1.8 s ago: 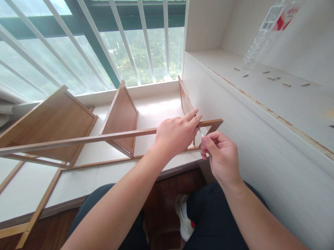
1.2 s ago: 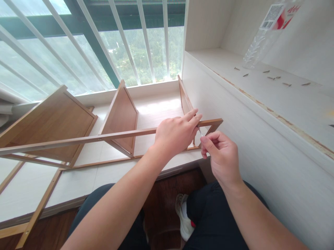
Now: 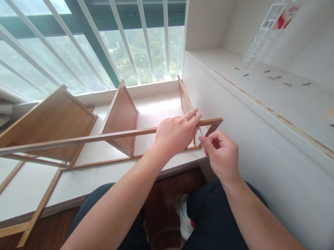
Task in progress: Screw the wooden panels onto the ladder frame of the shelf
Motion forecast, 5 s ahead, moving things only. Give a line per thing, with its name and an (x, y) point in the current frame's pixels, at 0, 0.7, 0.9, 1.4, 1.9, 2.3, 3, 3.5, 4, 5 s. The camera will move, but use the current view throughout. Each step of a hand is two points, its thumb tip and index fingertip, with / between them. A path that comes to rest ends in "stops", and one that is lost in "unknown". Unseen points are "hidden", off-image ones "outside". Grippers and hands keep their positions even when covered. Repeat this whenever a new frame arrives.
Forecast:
right hand: (200, 138)/(208, 147) (201, 138)/(204, 152) (201, 137)/(202, 152) (201, 136)/(200, 152) (201, 136)/(199, 150) (202, 135)/(199, 148) (203, 135)/(199, 145) (204, 135)/(198, 141) (202, 136)/(201, 143) (201, 135)/(200, 147)

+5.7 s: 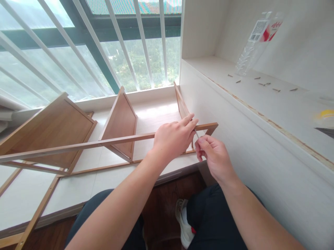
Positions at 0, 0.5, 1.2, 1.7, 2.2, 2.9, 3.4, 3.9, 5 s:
left hand: (192, 132)/(196, 121) (192, 132)/(196, 121) (192, 132)/(195, 122) (192, 132)/(195, 121) (191, 132)/(196, 121) (192, 132)/(195, 121) (192, 132)/(194, 121) (191, 131)/(194, 122) (183, 155)/(191, 152)
right hand: (199, 138)/(199, 150) (194, 142)/(199, 151) (192, 146)/(197, 151) (197, 144)/(201, 151) (197, 144)/(202, 151) (196, 144)/(202, 150) (196, 144)/(201, 149) (198, 142)/(200, 151) (193, 148)/(193, 152)

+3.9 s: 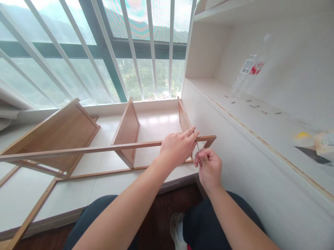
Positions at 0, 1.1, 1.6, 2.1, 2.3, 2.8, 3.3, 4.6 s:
small metal hex key: (198, 148) (199, 152) (190, 183) (188, 234) outside (204, 243) (207, 157) (198, 143)
left hand: (194, 142)/(197, 133) (189, 162)/(195, 160) (101, 207)/(97, 214) (70, 226)/(77, 221) (64, 245)/(69, 223) outside/(102, 249) (139, 223)/(145, 220) (188, 155)/(192, 153)
right hand: (200, 152)/(201, 160) (196, 156)/(196, 160) (191, 183)/(192, 183) outside/(189, 247) outside outside (208, 161)/(202, 160) (198, 145)/(197, 150)

